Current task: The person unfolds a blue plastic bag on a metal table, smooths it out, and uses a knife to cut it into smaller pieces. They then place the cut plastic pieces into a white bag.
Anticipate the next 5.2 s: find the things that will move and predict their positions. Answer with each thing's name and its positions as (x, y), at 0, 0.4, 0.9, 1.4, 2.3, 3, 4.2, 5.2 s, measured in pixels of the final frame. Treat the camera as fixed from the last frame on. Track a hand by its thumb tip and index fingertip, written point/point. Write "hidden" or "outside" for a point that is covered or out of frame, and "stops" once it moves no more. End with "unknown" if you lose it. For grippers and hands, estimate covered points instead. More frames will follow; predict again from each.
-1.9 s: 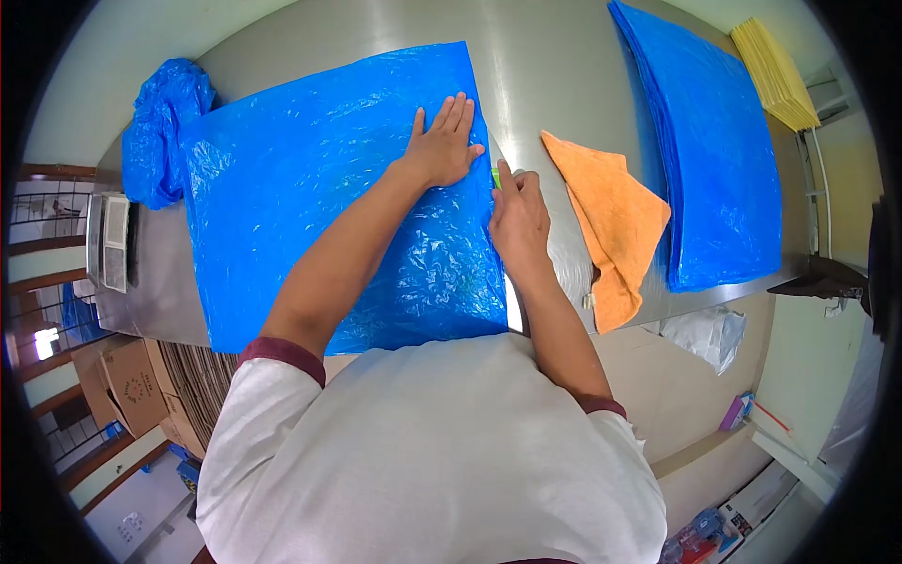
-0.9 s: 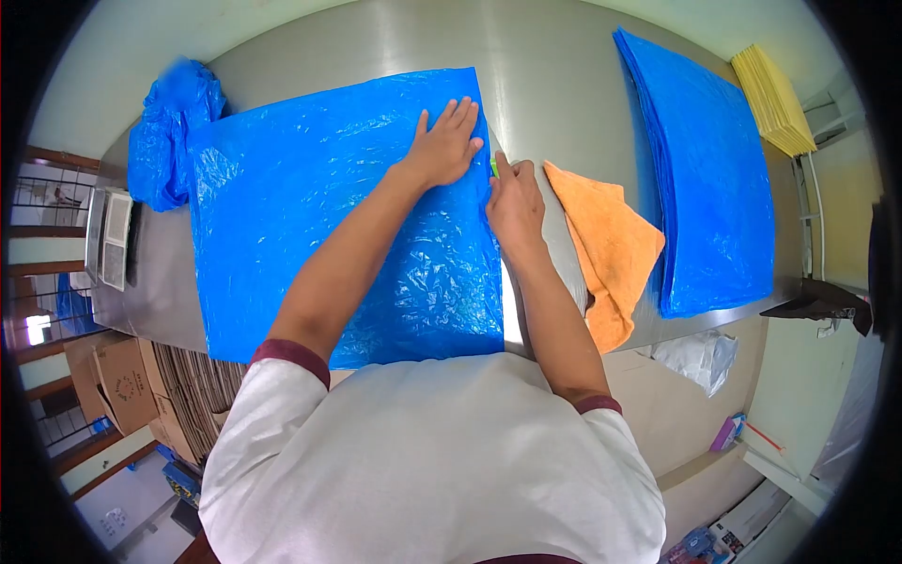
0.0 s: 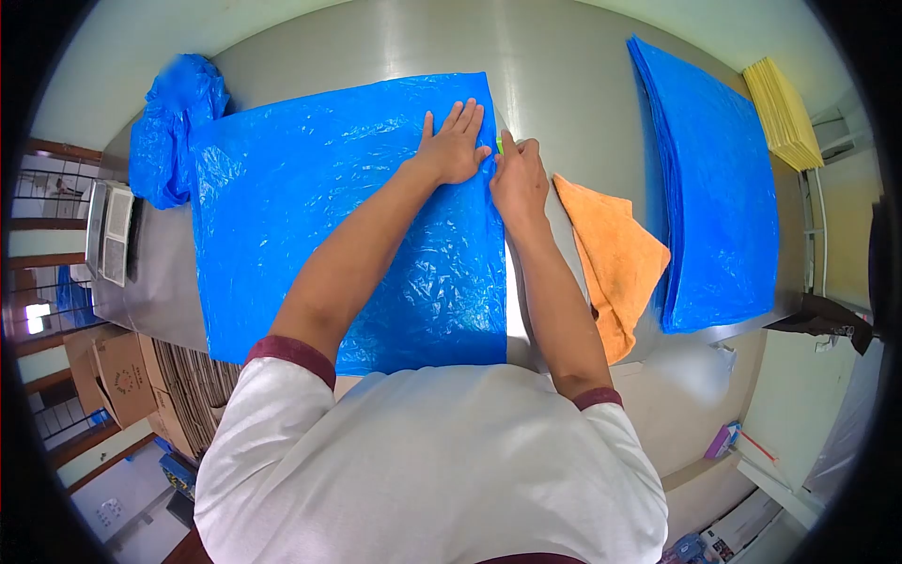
green-handled knife: (500, 144) (501, 138) (498, 128) (498, 115) (586, 150) stops
blue plastic strip: hidden hidden hidden hidden (516, 138) (589, 434) (741, 369) (728, 369)
left hand: (486, 150)/(478, 107) (489, 127)/(478, 84) unknown
right hand: (501, 160)/(507, 135) (502, 158)/(506, 134) (499, 141)/(504, 118) (499, 129)/(503, 106) (587, 208)/(613, 178) (588, 437)/(613, 421) (742, 371)/(743, 366) (730, 372)/(735, 364)

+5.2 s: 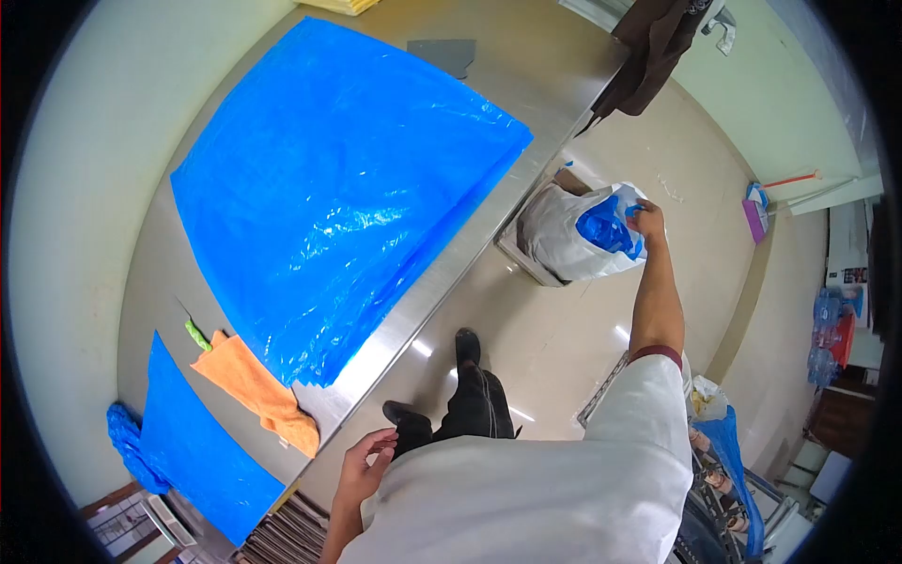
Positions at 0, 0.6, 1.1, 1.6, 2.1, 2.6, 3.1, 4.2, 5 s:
flat blue plastic bag: (197, 451) (197, 451) (197, 451) (205, 463) (174, 483) (162, 455) (154, 430) (190, 395) (201, 402)
left hand: (390, 451)/(391, 433) (361, 462)/(361, 451) (291, 506)/(264, 500) (269, 514)/(263, 514) (153, 556)/(151, 556) unknown
right hand: (635, 214)/(635, 197) (670, 202)/(675, 187) (441, 388)/(437, 380) (328, 497)/(326, 489) (220, 469)/(212, 439) unknown

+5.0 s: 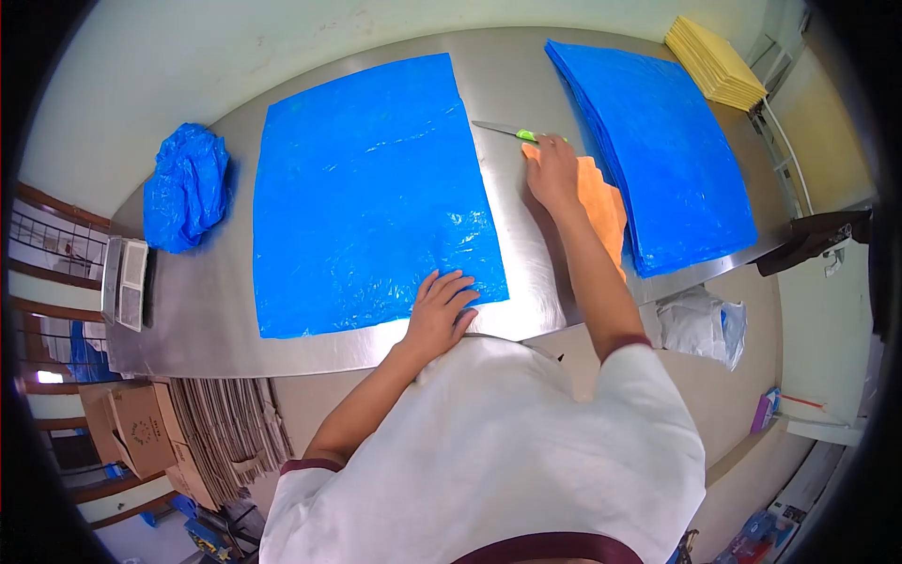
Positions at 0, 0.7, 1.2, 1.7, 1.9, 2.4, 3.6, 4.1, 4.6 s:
green-handled knife: (519, 134) (517, 126) (624, 213) (546, 337) (527, 354) (548, 350) (613, 301) (655, 367) (544, 339)
orange cloth: (595, 204) (595, 204) (595, 204) (595, 204) (595, 204) (595, 204) (596, 247) (598, 256) (593, 254)
left hand: (473, 314)/(476, 296) (497, 305)/(498, 299) (492, 288)/(492, 281) (486, 318)/(494, 298) (487, 322)/(495, 299) (492, 332)/(501, 306) (594, 303)/(595, 264) (589, 306)/(592, 272) (484, 311)/(485, 298)
right hand: (537, 157)/(541, 136) (524, 136)/(525, 126) (596, 219)/(598, 218) (547, 358)/(558, 330) (530, 378)/(536, 353) (547, 371)/(558, 351) (626, 312)/(626, 296) (657, 370)/(657, 362) (554, 363)/(556, 345)

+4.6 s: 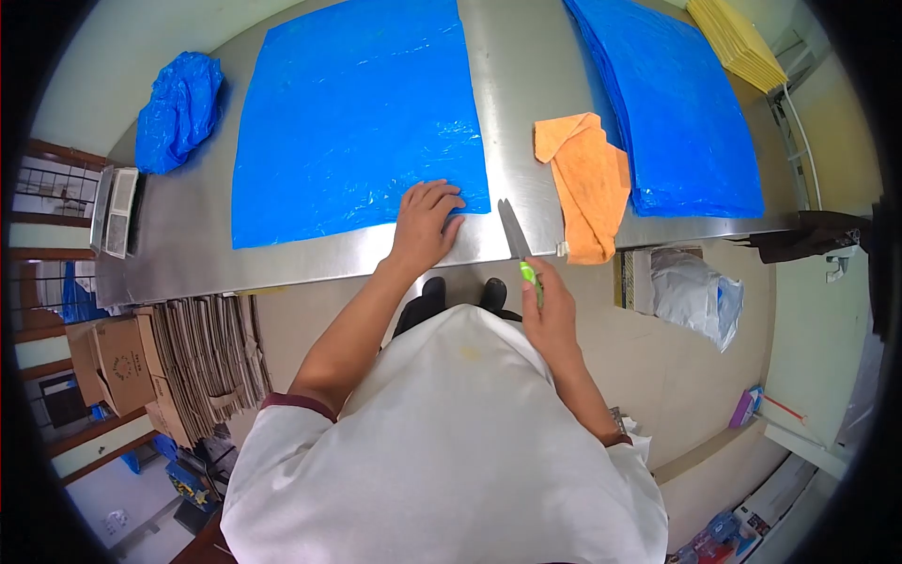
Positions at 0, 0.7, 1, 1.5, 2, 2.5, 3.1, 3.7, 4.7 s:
green-handled knife: (524, 259) (490, 264) (484, 248) (487, 243) (487, 247) (486, 219) (488, 188) (495, 195) (487, 131)
left hand: (459, 219)/(461, 204) (463, 216)/(463, 211) (466, 225)/(469, 200) (476, 247)/(470, 202) (476, 247)/(471, 202) (474, 246)/(471, 201) (467, 241)/(469, 196) (466, 186)/(450, 143) (421, 169)/(406, 128)
right hand: (532, 284)/(536, 263) (494, 284)/(496, 262) (486, 266)/(490, 242) (486, 260)/(494, 238) (489, 266)/(495, 243) (486, 236)/(494, 214) (486, 201)/(494, 180) (494, 209)/(502, 188) (487, 141)/(494, 122)

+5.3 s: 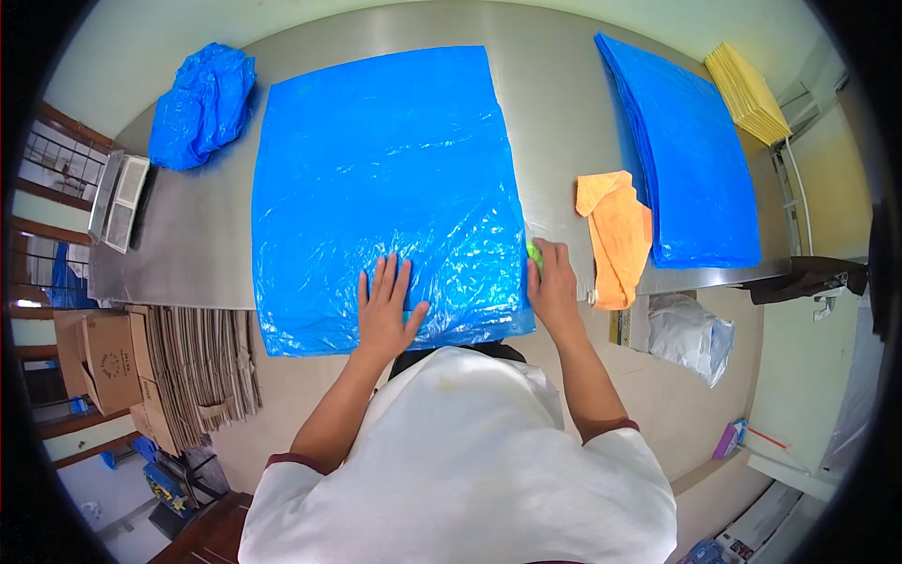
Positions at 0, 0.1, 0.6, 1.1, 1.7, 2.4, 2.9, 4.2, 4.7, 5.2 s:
flat blue plastic bag: (388, 197) (389, 197) (387, 196) (399, 182) (416, 158) (434, 155) (439, 142) (449, 131) (450, 121) (477, 112)
green-handled knife: (533, 248) (535, 258) (535, 263) (536, 262) (540, 258) (543, 254) (541, 256) (540, 190) (569, 181) (541, 164)
left hand: (424, 306)/(408, 264) (422, 326)/(425, 298) (445, 350)/(475, 336) (448, 341)/(463, 334) (464, 74)/(458, 55) (480, 28)/(479, 28) (481, 5)/(480, 6) outside stops
right hand: (534, 260)/(539, 241) (535, 270)/(540, 250) (534, 278)/(540, 256) (537, 277)/(544, 256) (538, 276)/(551, 250) (543, 271)/(553, 252) (540, 271)/(548, 261) (541, 205)/(546, 195) (568, 194)/(570, 186) (520, 171)/(521, 177)

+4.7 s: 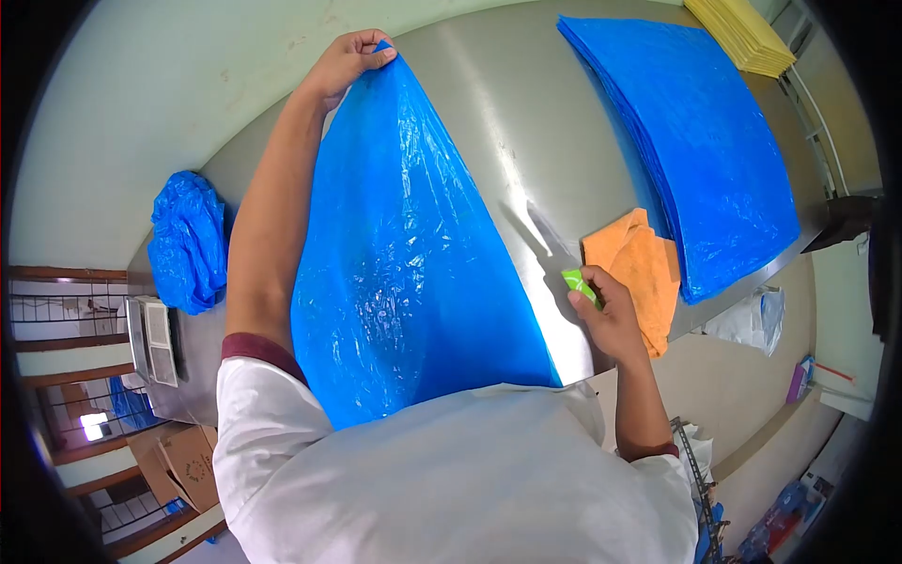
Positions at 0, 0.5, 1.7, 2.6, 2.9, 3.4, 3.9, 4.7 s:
green-handled knife: (569, 272) (533, 257) (528, 245) (550, 283) (541, 274) (534, 267) (532, 269) (522, 254)
left hand: (397, 53)/(394, 54) (396, 55)/(392, 53) (505, 259)/(490, 270) (501, 259)/(490, 268) (507, 259)/(497, 264) (441, 108)/(435, 98) (421, 92)/(419, 94) (397, 42)/(391, 46)
right hand: (569, 292)/(571, 277) (510, 280)/(514, 279) (503, 272)/(515, 272) (562, 298)/(561, 289) (551, 289)/(550, 282) (542, 282)/(543, 274) (538, 286)/(539, 277) (530, 274)/(528, 263)

